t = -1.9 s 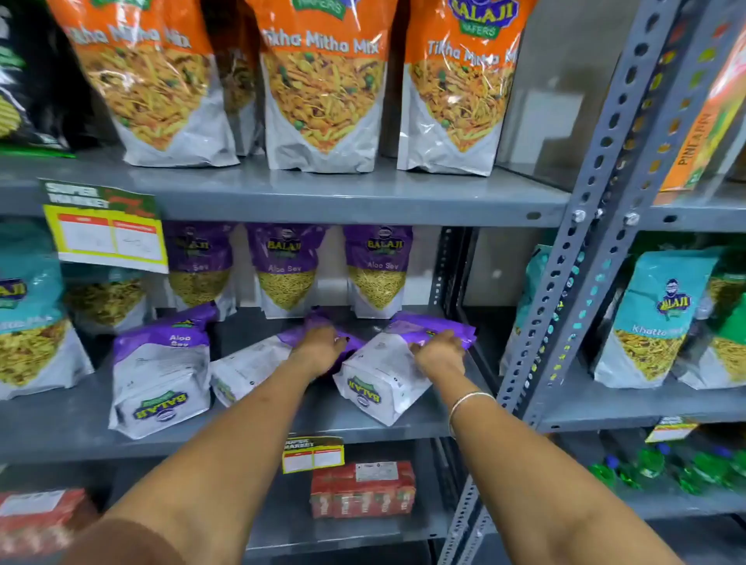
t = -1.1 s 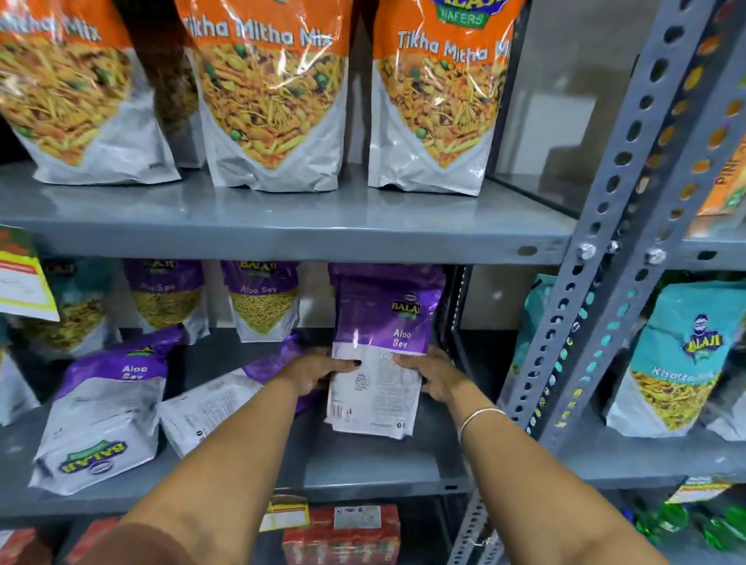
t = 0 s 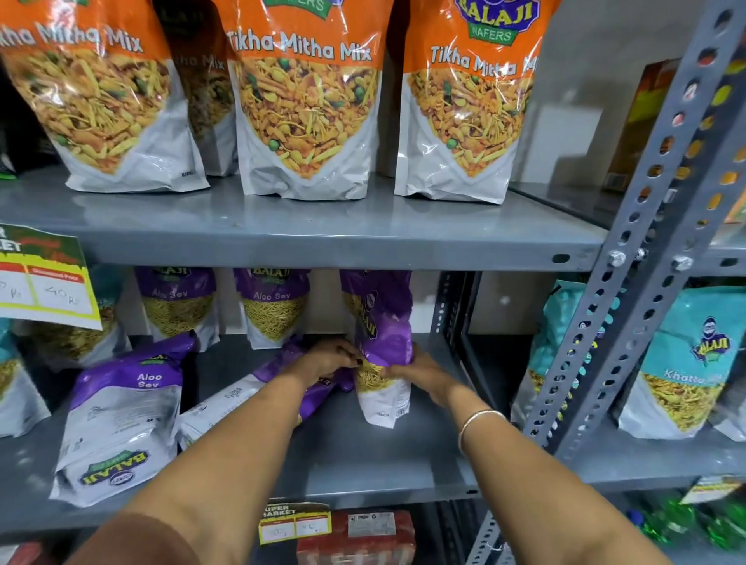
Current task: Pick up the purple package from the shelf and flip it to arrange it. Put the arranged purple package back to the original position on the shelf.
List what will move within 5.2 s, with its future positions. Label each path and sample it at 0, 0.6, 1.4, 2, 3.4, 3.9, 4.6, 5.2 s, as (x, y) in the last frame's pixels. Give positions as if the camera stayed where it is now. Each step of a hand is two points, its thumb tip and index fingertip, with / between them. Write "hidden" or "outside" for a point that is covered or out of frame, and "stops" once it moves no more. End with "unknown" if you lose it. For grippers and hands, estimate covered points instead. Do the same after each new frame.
purple Balaji Aloo Sev pouch: (382, 347) (399, 339) (399, 343) (432, 362) (447, 362) stops
purple Balaji Aloo Sev pouch: (247, 396) (247, 396) (247, 396) (247, 396) (267, 371) (268, 344) (268, 350) (286, 340)
left hand: (356, 368)/(360, 359) (390, 360)/(362, 336) (392, 360)/(373, 345) (417, 401)/(400, 372) (242, 383)/(245, 379) (242, 368)/(233, 337) (240, 370)/(241, 361) (265, 365)/(266, 331)
right hand: (379, 379)/(384, 355) (419, 353)/(420, 343) (394, 354)/(413, 325) (434, 393)/(446, 366) (268, 373)/(274, 374) (271, 354)/(292, 350) (250, 385)/(256, 358) (316, 361)/(313, 345)

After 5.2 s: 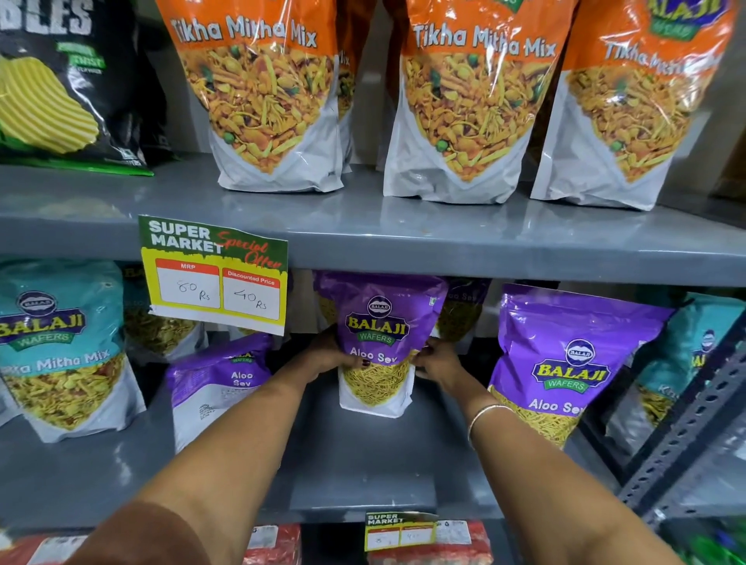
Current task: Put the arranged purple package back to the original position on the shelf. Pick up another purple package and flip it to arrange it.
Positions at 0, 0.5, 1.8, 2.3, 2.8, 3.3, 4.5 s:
purple Balaji Aloo Sev pouch: (378, 344) (376, 347) (421, 391) stops
purple Balaji Aloo Sev pouch: (216, 390) (216, 390) (216, 390) (235, 417) (233, 385) (253, 346) (256, 354)
left hand: (363, 368)/(356, 333) (367, 382)/(360, 357) (390, 450)/(363, 411) (205, 404)/(183, 399) (206, 398)/(203, 400) (231, 380)/(221, 353) (236, 392)/(224, 362)
right hand: (410, 366)/(408, 349) (375, 374)/(393, 346) (418, 468)/(449, 493) (254, 402)/(266, 413) (237, 400)/(238, 398) (265, 384)/(290, 354) (276, 387)/(275, 372)

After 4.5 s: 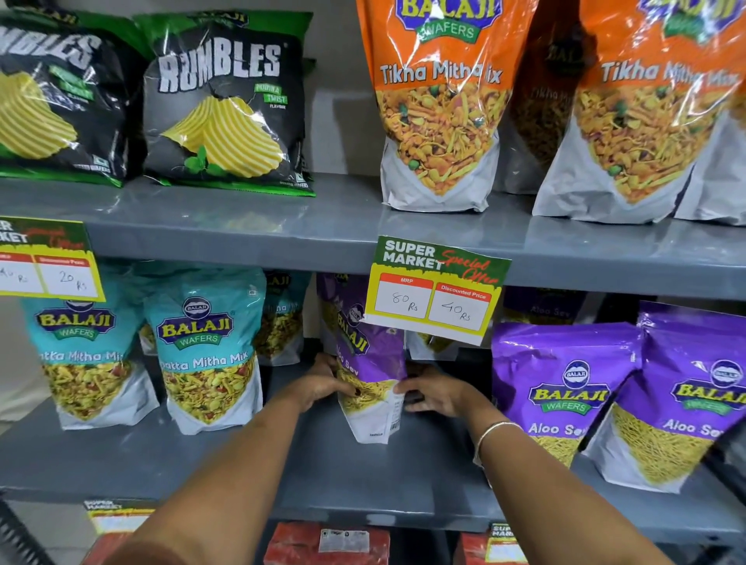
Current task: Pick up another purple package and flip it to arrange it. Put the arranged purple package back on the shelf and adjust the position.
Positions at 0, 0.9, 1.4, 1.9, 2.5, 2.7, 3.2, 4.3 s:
purple Balaji Aloo Sev pouch: (555, 398) (555, 398) (555, 398) (555, 398) (555, 398) (555, 398) (555, 398) (487, 393)
purple Balaji Aloo Sev pouch: (368, 361) (377, 357) (383, 377) (401, 400) (344, 382) (329, 378) (320, 383) (320, 383)
left hand: (356, 396)/(338, 367) (355, 401)/(348, 362) (367, 438)/(352, 387) (390, 481)/(363, 431) (326, 461)/(301, 422) (312, 453)/(288, 415) (389, 486)/(388, 494) (466, 463)/(446, 448)
right hand: (393, 393)/(389, 379) (369, 398)/(384, 367) (375, 425)/(402, 383) (416, 460)/(444, 408) (346, 454)/(371, 417) (334, 448)/(356, 412) (510, 510)/(516, 538) (497, 463)/(514, 421)

